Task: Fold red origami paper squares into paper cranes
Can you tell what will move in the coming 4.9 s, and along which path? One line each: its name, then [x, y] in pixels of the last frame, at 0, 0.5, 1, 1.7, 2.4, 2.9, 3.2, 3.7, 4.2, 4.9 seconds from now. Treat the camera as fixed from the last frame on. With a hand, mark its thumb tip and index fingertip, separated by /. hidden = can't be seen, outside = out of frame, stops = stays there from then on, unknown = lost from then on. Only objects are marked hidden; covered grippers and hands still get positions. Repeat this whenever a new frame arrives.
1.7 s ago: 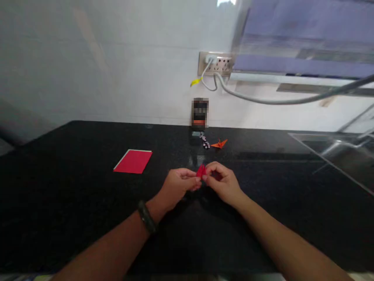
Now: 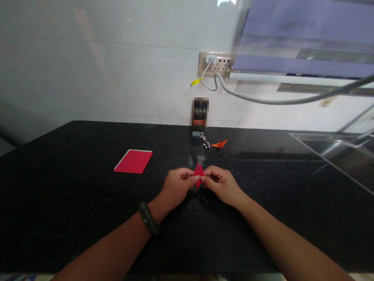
red paper crane: [199, 175] [199, 176] [197, 183] [196, 189] [196, 186] stops

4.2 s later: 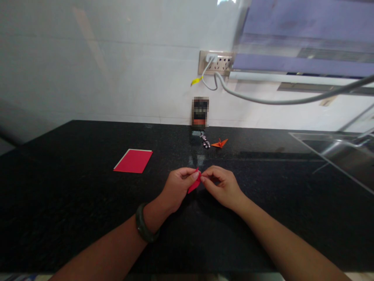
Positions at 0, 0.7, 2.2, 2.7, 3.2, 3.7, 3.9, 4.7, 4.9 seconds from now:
red paper crane: [196, 182] [195, 184] [201, 174] stops
left hand: [201, 174]/[201, 175] [204, 176]/[202, 177] [200, 172]/[198, 177] [197, 169]/[195, 179] stops
right hand: [204, 178]/[202, 181] [207, 179]/[206, 183] [203, 171]/[206, 176] stops

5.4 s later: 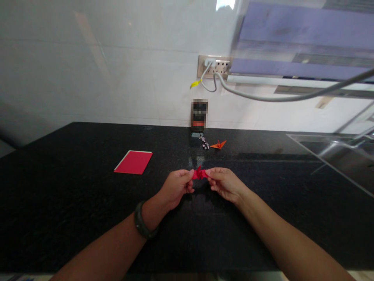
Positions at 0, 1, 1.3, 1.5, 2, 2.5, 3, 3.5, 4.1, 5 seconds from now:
red paper crane: [199, 173] [229, 149] [230, 148] [230, 148] stops
red origami paper sheet: [133, 162] [133, 162] [133, 162] [133, 162] [133, 162] [133, 162] [133, 162] [137, 157] [144, 150] [195, 174]
left hand: [196, 170]/[193, 180] [177, 160]/[178, 163] [177, 160]/[179, 164] [177, 160]/[179, 164] [179, 160]/[179, 164] [182, 160]/[182, 165] [164, 156]/[158, 157] [150, 161]/[141, 160] [144, 154]/[145, 158] [180, 158]/[196, 169]
right hand: [204, 172]/[206, 175] [235, 146]/[233, 147] unknown

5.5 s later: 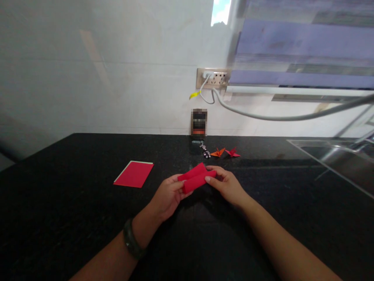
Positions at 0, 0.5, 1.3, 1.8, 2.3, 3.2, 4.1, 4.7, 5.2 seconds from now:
red origami paper sheet: [196, 178] [197, 189] [202, 195] [195, 196] [198, 194] [195, 188] [194, 187] [196, 195] [195, 193]
left hand: [188, 181]/[190, 176] [200, 193]/[193, 200] [200, 191]/[200, 196] [190, 188]/[193, 183] [191, 199]/[190, 202] [185, 187]/[185, 189] [183, 185]/[184, 190] [186, 194]/[185, 197] [186, 192]/[185, 197]
right hand: [206, 178]/[205, 177] [202, 183]/[207, 186] [200, 180]/[201, 184] [203, 190]/[206, 185] [205, 189]/[210, 194] [206, 183]/[208, 188] [203, 180]/[208, 184] [206, 185]/[210, 190] [203, 182]/[208, 187]

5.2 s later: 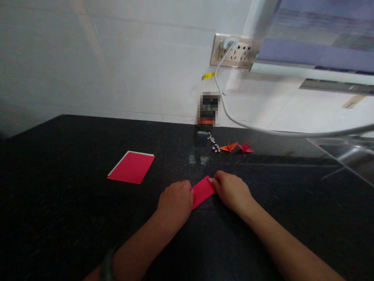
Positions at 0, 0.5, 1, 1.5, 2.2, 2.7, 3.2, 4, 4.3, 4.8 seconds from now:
red origami paper sheet: [202, 192] [202, 192] [202, 193] [201, 194] [202, 192] [204, 201] [202, 191] [205, 197] [206, 199] [208, 198]
left hand: [192, 190]/[190, 195] [191, 191]/[191, 192] [198, 195]/[191, 192] [198, 193]/[192, 188] [198, 193]/[191, 189] [204, 191]/[202, 193] [202, 180]/[201, 185] [208, 188]/[205, 191] [210, 189]/[208, 193] [211, 192]/[210, 201]
right hand: [211, 179]/[216, 184] [208, 177]/[216, 183] [207, 179]/[216, 182] [204, 185]/[208, 181] [207, 187]/[209, 186] [209, 191]/[212, 191] [211, 180]/[217, 170] [210, 182]/[210, 184] [211, 180]/[213, 186] [212, 177]/[214, 186]

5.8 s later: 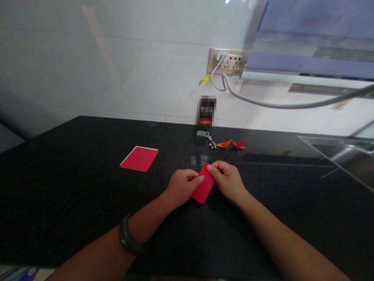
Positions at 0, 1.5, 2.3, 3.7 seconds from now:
red origami paper sheet: [203, 184] [203, 180] [202, 179] [194, 173]
left hand: [204, 178]/[204, 183] [201, 177]/[202, 178] [198, 173]/[198, 177] [198, 168]/[201, 168]
right hand: [208, 167]/[209, 174] [207, 178]/[203, 181] [207, 175]/[206, 178] [202, 183]/[198, 186]

